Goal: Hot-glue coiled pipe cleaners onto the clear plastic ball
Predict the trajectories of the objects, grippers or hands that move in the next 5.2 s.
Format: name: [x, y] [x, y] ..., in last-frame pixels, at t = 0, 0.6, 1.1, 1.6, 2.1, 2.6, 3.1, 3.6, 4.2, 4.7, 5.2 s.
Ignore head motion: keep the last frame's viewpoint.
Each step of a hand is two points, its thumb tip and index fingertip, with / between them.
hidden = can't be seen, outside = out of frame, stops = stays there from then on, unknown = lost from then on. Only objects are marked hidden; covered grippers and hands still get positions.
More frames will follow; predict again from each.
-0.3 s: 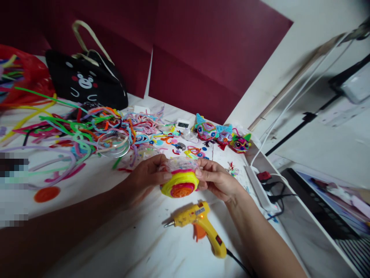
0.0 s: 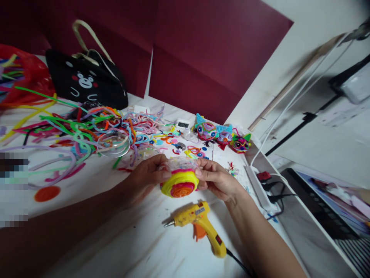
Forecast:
clear plastic ball with coiled pipe cleaners: [180, 178] [180, 178] [179, 175] [178, 175] [178, 177] [176, 174] [174, 169] [174, 169] [175, 169] [179, 173] [180, 174]
yellow hot glue gun: [198, 218] [198, 218] [198, 218] [198, 218] [198, 218] [198, 218] [198, 218] [199, 216] [228, 190] [220, 203] [219, 205]
left hand: [173, 175]/[163, 173] [173, 171]/[163, 173] [177, 171]/[161, 171] [174, 170]/[162, 172] [180, 171]/[171, 172] [174, 163]/[164, 169] [173, 165]/[166, 168] [172, 165]/[165, 167] [173, 170]/[165, 172] [176, 176]/[167, 178] [176, 177]/[168, 180]
right hand: [194, 173]/[195, 172] [193, 173]/[195, 171] [191, 168]/[192, 165] [186, 167]/[192, 160] [190, 163]/[193, 165] [207, 158]/[211, 164] [207, 213]/[213, 215] [206, 236]/[207, 229] [218, 204]/[226, 195] [211, 211]/[210, 205] [209, 215]/[211, 205]

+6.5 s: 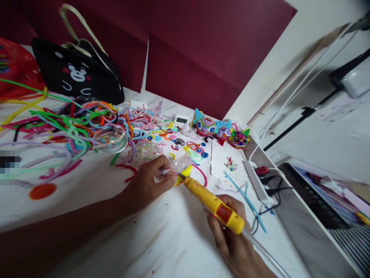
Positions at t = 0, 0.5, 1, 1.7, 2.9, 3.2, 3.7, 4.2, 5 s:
yellow hot glue gun: hidden [220, 204] [223, 200] hidden [228, 191] [228, 191] [229, 195] [226, 198] [230, 186]

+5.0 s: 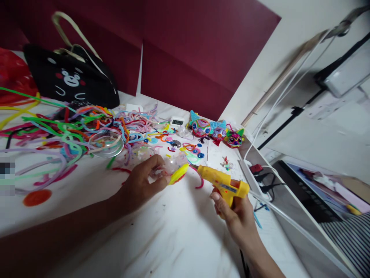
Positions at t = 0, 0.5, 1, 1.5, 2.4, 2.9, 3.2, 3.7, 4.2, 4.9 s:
clear plastic ball with coiled pipe cleaners: [175, 168] [166, 157] [169, 157] [168, 159] [171, 166] [172, 169] [171, 170] stops
yellow hot glue gun: [224, 185] [194, 211] [193, 218] stops
left hand: [167, 174]/[159, 174] [160, 162]/[153, 163] [162, 164]/[154, 166] [163, 165]/[154, 167] [167, 170]/[159, 172] [168, 174]/[160, 176] [169, 174]/[161, 176] [168, 175]/[159, 176] stops
right hand: [213, 192]/[216, 191] [189, 223]/[195, 219] [202, 186]/[199, 187] [185, 169]/[186, 166] [185, 164]/[184, 166] [181, 169]/[177, 174] [180, 170]/[177, 176] [180, 173]/[173, 176] [183, 170]/[186, 175] [179, 169]/[189, 173]

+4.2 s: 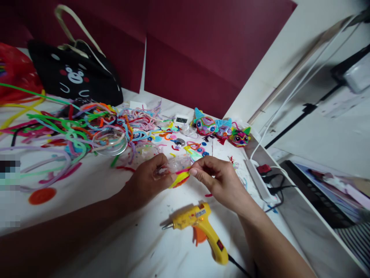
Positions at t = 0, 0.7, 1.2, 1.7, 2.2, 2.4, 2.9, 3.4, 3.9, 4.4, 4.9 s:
clear plastic ball with coiled pipe cleaners: [178, 171] [180, 170] [182, 174] [182, 179] stops
left hand: [173, 175]/[162, 174] [172, 177]/[163, 174] [174, 179]/[162, 175] [175, 179]/[161, 174] [179, 180]/[170, 171] [180, 178]/[172, 168] [175, 177]/[173, 163] [171, 171]/[167, 166] stops
right hand: [189, 170]/[192, 175] [185, 169]/[195, 173] [188, 175]/[200, 173] [192, 177]/[202, 174] [194, 175]/[204, 172] [194, 174]/[203, 170] [193, 177]/[199, 155] [201, 174]/[198, 170] [198, 177]/[197, 173] stops

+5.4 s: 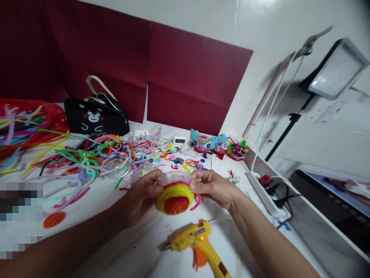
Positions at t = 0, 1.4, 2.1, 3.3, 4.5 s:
left hand: [167, 188]/[159, 187] [166, 186]/[158, 189] [167, 186]/[161, 189] [169, 187]/[162, 189] [174, 204]/[168, 204]
right hand: [186, 192]/[192, 188] [189, 188]/[192, 187] [188, 188]/[192, 187] [189, 189]/[194, 187] [170, 211]/[186, 199]

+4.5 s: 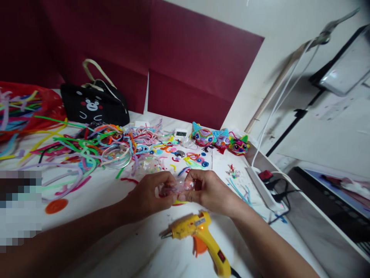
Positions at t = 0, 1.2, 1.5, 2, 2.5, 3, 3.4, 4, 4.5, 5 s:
clear plastic ball with coiled pipe cleaners: [177, 188] [178, 184] [178, 184] [177, 183] [177, 182] [178, 181] [178, 183] [179, 186] [177, 189] [175, 189]
left hand: [175, 195]/[169, 194] [175, 184]/[166, 181] [174, 182]/[165, 179] [173, 183]/[164, 180] [172, 182]/[165, 179] [172, 182]/[164, 178] [172, 183]/[165, 178] [172, 189]/[168, 184] [177, 192]/[168, 193] [175, 190]/[165, 190]
right hand: [172, 202]/[187, 191] [183, 184]/[194, 180] [181, 183]/[194, 179] [181, 183]/[194, 178] [183, 187]/[194, 177] [184, 183]/[195, 166] [184, 187]/[190, 174] [186, 196]/[192, 178] [178, 200]/[188, 182] [175, 199]/[185, 179]

